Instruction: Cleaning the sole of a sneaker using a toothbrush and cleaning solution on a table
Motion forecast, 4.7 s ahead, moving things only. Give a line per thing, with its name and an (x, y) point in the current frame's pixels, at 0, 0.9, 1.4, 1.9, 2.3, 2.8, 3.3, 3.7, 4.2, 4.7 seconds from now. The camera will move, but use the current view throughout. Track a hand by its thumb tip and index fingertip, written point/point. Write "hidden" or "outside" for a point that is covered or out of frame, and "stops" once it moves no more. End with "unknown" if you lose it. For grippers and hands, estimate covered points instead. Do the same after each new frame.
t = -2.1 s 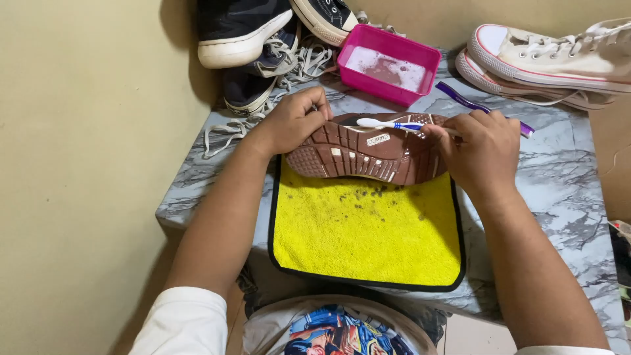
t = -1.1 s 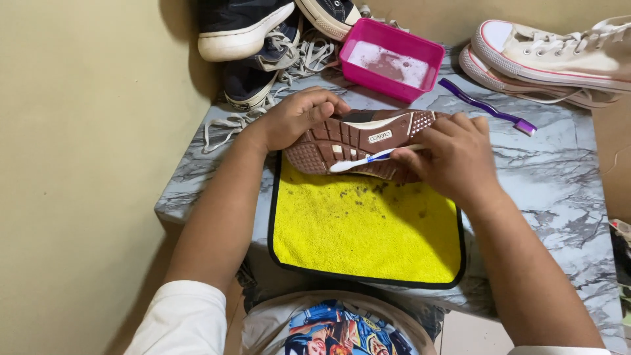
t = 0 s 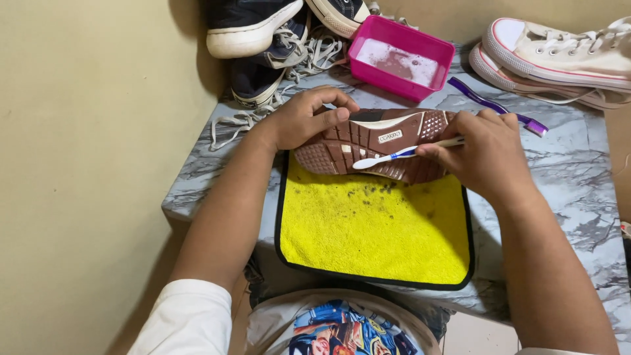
white and blue toothbrush: (404, 152) (417, 152) (406, 165) (455, 146) (426, 148) (426, 140) (413, 154) (415, 149) (406, 154) (403, 155)
left hand: (348, 113)/(356, 113) (348, 114)/(356, 114) (347, 114)/(355, 115) (351, 120)/(346, 126) stops
right hand: (420, 157)/(447, 144) (432, 153)/(454, 142) (421, 166)/(444, 147) (470, 146)/(493, 137) (440, 148)/(464, 139) (442, 144)/(465, 134) (429, 157)/(449, 143) (431, 148)/(466, 138) (420, 157)/(453, 143) (418, 158)/(448, 146)

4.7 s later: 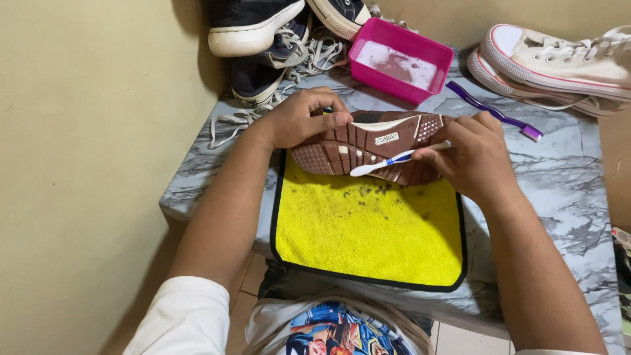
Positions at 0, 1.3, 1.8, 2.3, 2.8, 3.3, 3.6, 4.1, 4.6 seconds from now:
white and blue toothbrush: (400, 158) (376, 142) (368, 148) (384, 125) (426, 124) (401, 182) (443, 149) (447, 149) (450, 148)
left hand: (348, 118)/(343, 126) (330, 91)/(349, 121) (327, 89)/(348, 120) (329, 91)/(343, 119) (327, 95)/(347, 122) (328, 96)/(348, 122) (328, 95)/(348, 122) (327, 94)/(346, 121) (333, 99)/(347, 121)
right hand: (415, 161)/(444, 150) (398, 140)/(399, 135) (390, 144)/(391, 141) (418, 131)/(410, 123) (446, 127)/(449, 121) (404, 164)/(421, 154) (468, 115)/(488, 138) (477, 120)/(494, 144) (482, 118)/(497, 145)

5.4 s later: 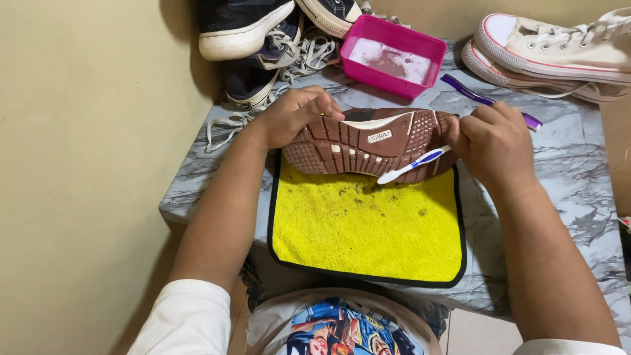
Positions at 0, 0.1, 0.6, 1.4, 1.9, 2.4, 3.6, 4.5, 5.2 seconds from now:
white and blue toothbrush: (428, 158) (446, 150) (450, 149) (466, 140) (465, 141) (477, 134) (455, 152) (459, 144) (413, 155)
left hand: (325, 98)/(342, 119) (325, 99)/(342, 120) (325, 99)/(342, 119) (310, 85)/(337, 118) (329, 100)/(345, 114) (326, 96)/(344, 112) (327, 101)/(343, 115) (333, 100)/(347, 112) (335, 110)/(345, 115)
right hand: (451, 118)/(470, 141) (473, 112)/(491, 134) (476, 110)/(490, 130) (494, 108)/(502, 129) (493, 113)/(504, 135) (506, 106)/(519, 128) (473, 120)/(486, 135) (486, 111)/(499, 129) (437, 116)/(447, 132)

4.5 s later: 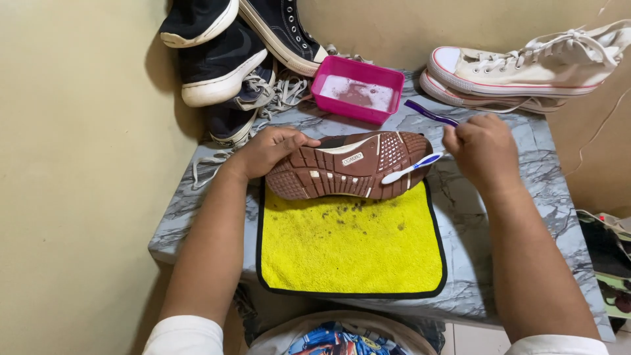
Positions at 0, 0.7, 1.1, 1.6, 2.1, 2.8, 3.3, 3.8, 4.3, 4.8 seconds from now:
white and blue toothbrush: (427, 161) (386, 175) (395, 165) (386, 160) (414, 150) (383, 168) (386, 167) (407, 157) stops
right hand: (445, 130)/(459, 145) (402, 138)/(413, 152) (415, 133)/(430, 146) (408, 131)/(420, 148) (440, 122)/(451, 139) (398, 138)/(409, 149) (403, 138)/(412, 151) (428, 131)/(440, 146) stops

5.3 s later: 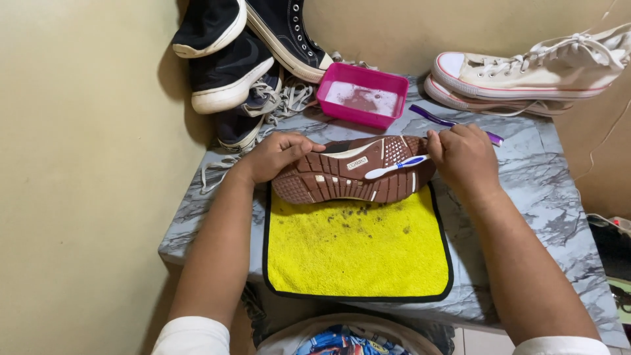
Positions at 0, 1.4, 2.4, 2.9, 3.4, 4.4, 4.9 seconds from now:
white and blue toothbrush: (410, 162) (421, 156) (439, 151) (442, 148) (443, 152) (449, 168) (442, 172)
right hand: (430, 134)/(443, 150) (436, 135)/(456, 146) (456, 128)/(471, 141) (460, 127)/(476, 140) (460, 128)/(472, 142) (459, 141)/(474, 149) (452, 140)/(470, 150)

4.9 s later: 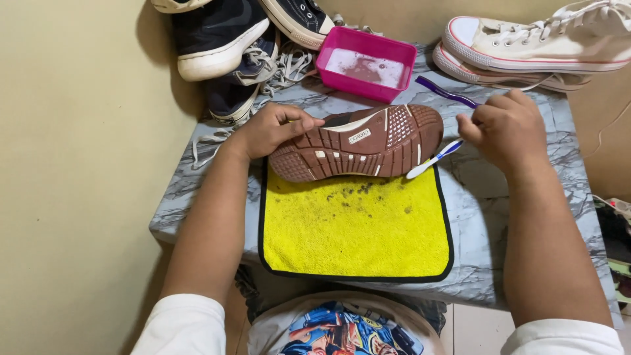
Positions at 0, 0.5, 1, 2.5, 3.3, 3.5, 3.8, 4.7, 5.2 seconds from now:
white and blue toothbrush: (448, 150) (432, 142) (412, 147) (383, 135) (394, 123) (385, 130) (406, 106) (430, 89) (415, 64)
right hand: (460, 115)/(479, 126) (450, 108)/(466, 125) (427, 112)/(450, 126) (404, 114)/(425, 130) (421, 104)/(435, 121) (402, 114)/(422, 128) (416, 113)/(437, 111) (441, 103)/(443, 90) (436, 66)/(430, 56)

